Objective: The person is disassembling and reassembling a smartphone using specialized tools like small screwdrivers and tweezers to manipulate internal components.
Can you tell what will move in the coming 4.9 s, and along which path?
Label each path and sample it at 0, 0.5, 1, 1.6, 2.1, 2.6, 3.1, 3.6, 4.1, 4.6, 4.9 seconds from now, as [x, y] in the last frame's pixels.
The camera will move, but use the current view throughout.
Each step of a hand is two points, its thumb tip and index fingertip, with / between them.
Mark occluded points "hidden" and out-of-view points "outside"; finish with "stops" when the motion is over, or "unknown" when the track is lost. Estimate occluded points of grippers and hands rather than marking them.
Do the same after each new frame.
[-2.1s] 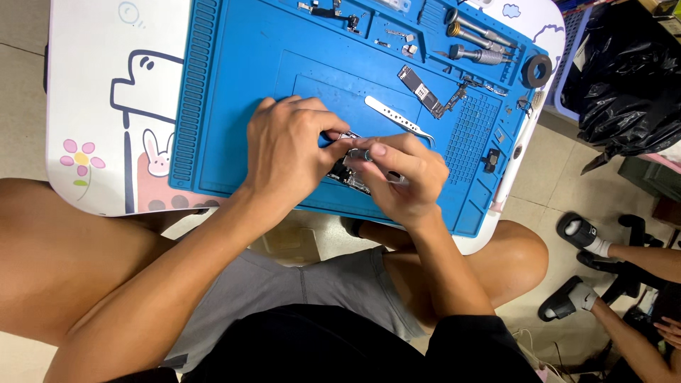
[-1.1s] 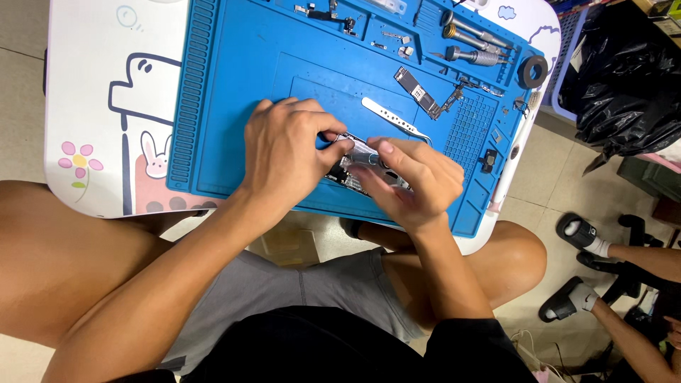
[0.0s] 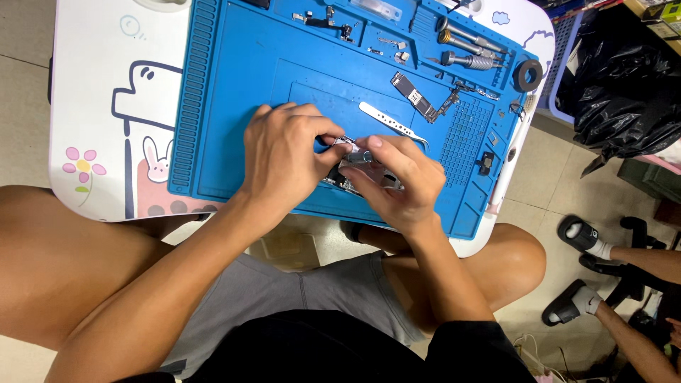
open smartphone housing: [362, 173] [361, 174] [359, 174] [363, 174] [365, 171] [360, 170] [357, 173] [357, 171] [377, 174] [390, 176] [390, 176]
light blue precision screwdriver: [360, 156] [362, 153] [362, 153] [416, 122] [415, 120] [396, 128] [391, 130] [396, 128] [427, 122] [429, 130] [428, 132]
left hand: [341, 146]/[340, 136] [340, 147]/[339, 137] [337, 143]/[338, 139] [338, 145]/[338, 135] [345, 147]/[338, 139] [344, 144]/[334, 137] [341, 149]/[333, 136] [343, 148]/[334, 138] [355, 150]/[352, 129] [374, 160]/[381, 156] [378, 162]/[379, 158]
right hand: [347, 163]/[363, 138] [354, 160]/[368, 136] [349, 159]/[363, 130] [416, 125]/[460, 86] [419, 120]/[462, 88] [388, 132]/[434, 100] [382, 131]/[424, 100] [389, 131]/[433, 101] [436, 122]/[474, 91] [440, 131]/[474, 96] [437, 133]/[472, 97]

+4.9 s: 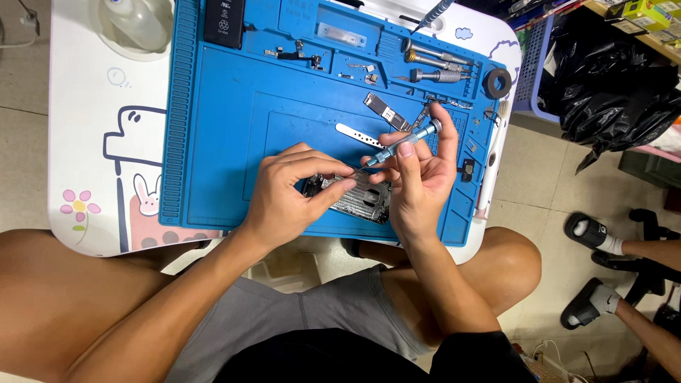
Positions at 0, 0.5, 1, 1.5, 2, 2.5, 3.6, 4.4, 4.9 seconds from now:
open smartphone housing: [352, 195] [352, 195] [352, 195] [352, 195] [343, 190] [349, 198] [340, 212] [322, 215] [336, 213]
light blue precision screwdriver: [401, 146] [432, 140] [356, 181] [368, 177] [373, 164] [376, 180] [394, 209] [386, 207] [405, 211]
small metal bracket: hidden [331, 170] [337, 167] [343, 164] [350, 147] stops
left hand: [352, 179]/[351, 174] [309, 142]/[316, 141] [295, 153]/[296, 148] [302, 156]/[301, 153] [319, 176]/[313, 159] [334, 175]/[333, 160] [347, 196]/[343, 182] [338, 189]/[334, 178] [337, 200]/[352, 178]
right hand: [407, 146]/[439, 109] [442, 138]/[483, 106] [335, 177]/[341, 163] [347, 173]/[352, 173] [364, 156]/[359, 148] [352, 173]/[348, 171] [353, 198]/[357, 199] [345, 196]/[348, 191] [362, 199]/[366, 200]

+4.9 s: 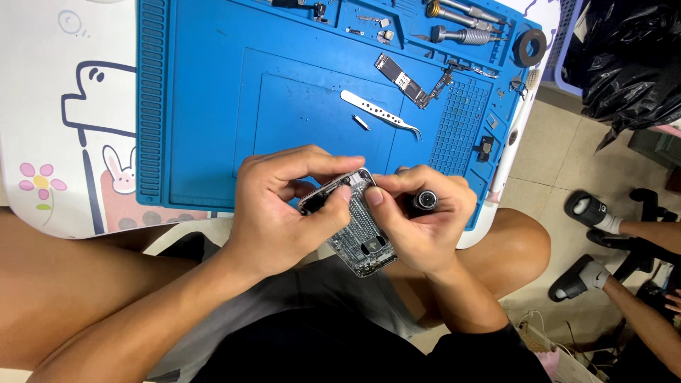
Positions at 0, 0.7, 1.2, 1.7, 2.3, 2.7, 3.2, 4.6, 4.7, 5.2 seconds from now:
open smartphone housing: [352, 222] [355, 237] [350, 233] [348, 220] [362, 215] [357, 206] [350, 202] [347, 210] [348, 212] [350, 215]
light blue precision screwdriver: [422, 201] [423, 219] [414, 213] [411, 194] [419, 185] [421, 189] [411, 195] [403, 189] stops
left hand: [344, 188]/[364, 163] [350, 206]/[362, 192] [347, 201]/[357, 181] [344, 181]/[357, 158] [352, 194]/[365, 145] [348, 183]/[363, 142] [345, 174]/[353, 153] [346, 182]/[360, 176] [348, 187]/[362, 180] [348, 189]/[366, 183]
right hand: [373, 185]/[377, 186] [376, 213]/[375, 206] [373, 205]/[374, 200] [367, 179]/[370, 177] [380, 168]/[380, 168] [378, 166]/[381, 165] [378, 168]/[384, 167] [365, 179]/[370, 156] [362, 182]/[369, 172] [363, 181]/[371, 181]

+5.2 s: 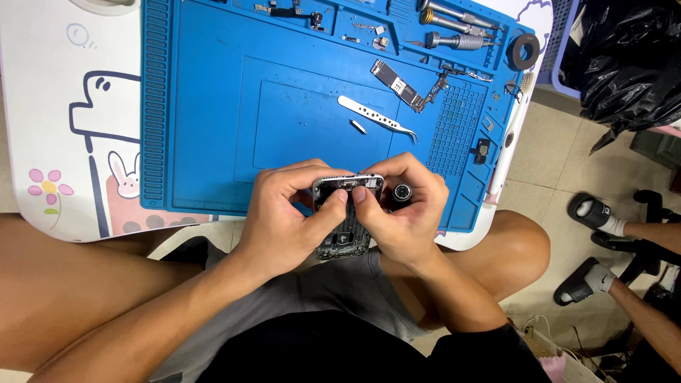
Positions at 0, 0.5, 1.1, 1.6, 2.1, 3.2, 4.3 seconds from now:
open smartphone housing: [346, 217] [341, 216] [328, 204] [329, 201] [333, 196] [333, 203] [334, 203]
light blue precision screwdriver: [400, 195] [388, 195] [376, 148] [419, 153] [414, 152] [405, 183] [412, 172]
small metal bracket: [358, 127] [358, 127] [353, 128] [376, 139] [379, 153] [344, 169] [347, 166]
left hand: [344, 191]/[361, 186] [340, 187]/[353, 183] [323, 171]/[337, 168] [323, 167]/[337, 156] [322, 163]/[334, 148] [332, 173]/[343, 159] [342, 170]/[345, 157]
right hand: [358, 183]/[366, 183] [347, 180]/[360, 180] [365, 134]/[363, 129] [383, 137]/[378, 138] [389, 148]/[380, 134] [350, 171]/[356, 167] [366, 169]/[375, 157]

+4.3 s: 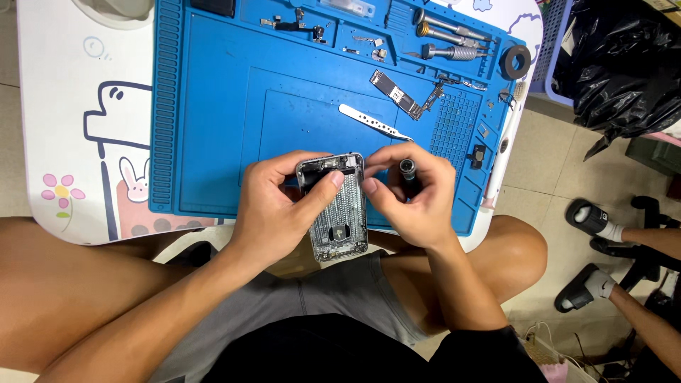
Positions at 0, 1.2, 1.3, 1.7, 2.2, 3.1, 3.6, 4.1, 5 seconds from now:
light blue precision screwdriver: [410, 177] [366, 200] [362, 198] [354, 196] [357, 199] [362, 204] [389, 190] stops
right hand: [366, 174]/[375, 163] [366, 164]/[350, 172] [366, 166]/[352, 173] [350, 177]/[351, 172] [351, 180]/[354, 174] [359, 172]/[351, 176] [349, 179]/[348, 174] [350, 176]/[346, 183] [353, 176]/[347, 181]

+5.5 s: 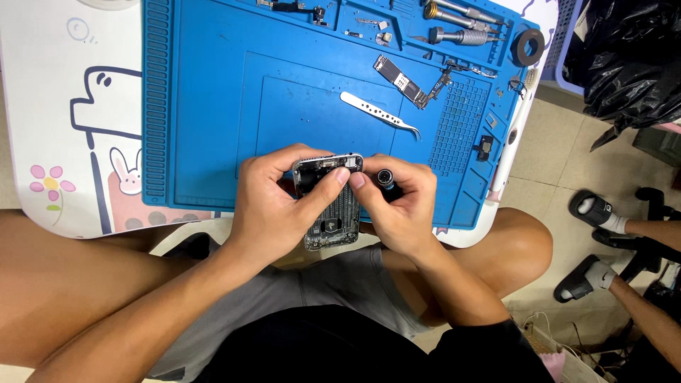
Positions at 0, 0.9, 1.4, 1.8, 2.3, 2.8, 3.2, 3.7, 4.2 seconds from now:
left hand: [347, 169]/[346, 164] [349, 174]/[351, 165] [343, 174]/[350, 162] [343, 174]/[350, 167] [344, 173]/[352, 166] [347, 176]/[352, 169] [345, 175]/[350, 169] [343, 175]/[347, 176] [345, 174]/[340, 188]
right hand: [353, 170]/[346, 175] [357, 170]/[351, 174] [362, 170]/[355, 177] [362, 173]/[357, 180] [359, 173]/[355, 178] [357, 172]/[352, 175] [355, 172]/[351, 176] [357, 175]/[354, 182] [359, 176]/[359, 188]

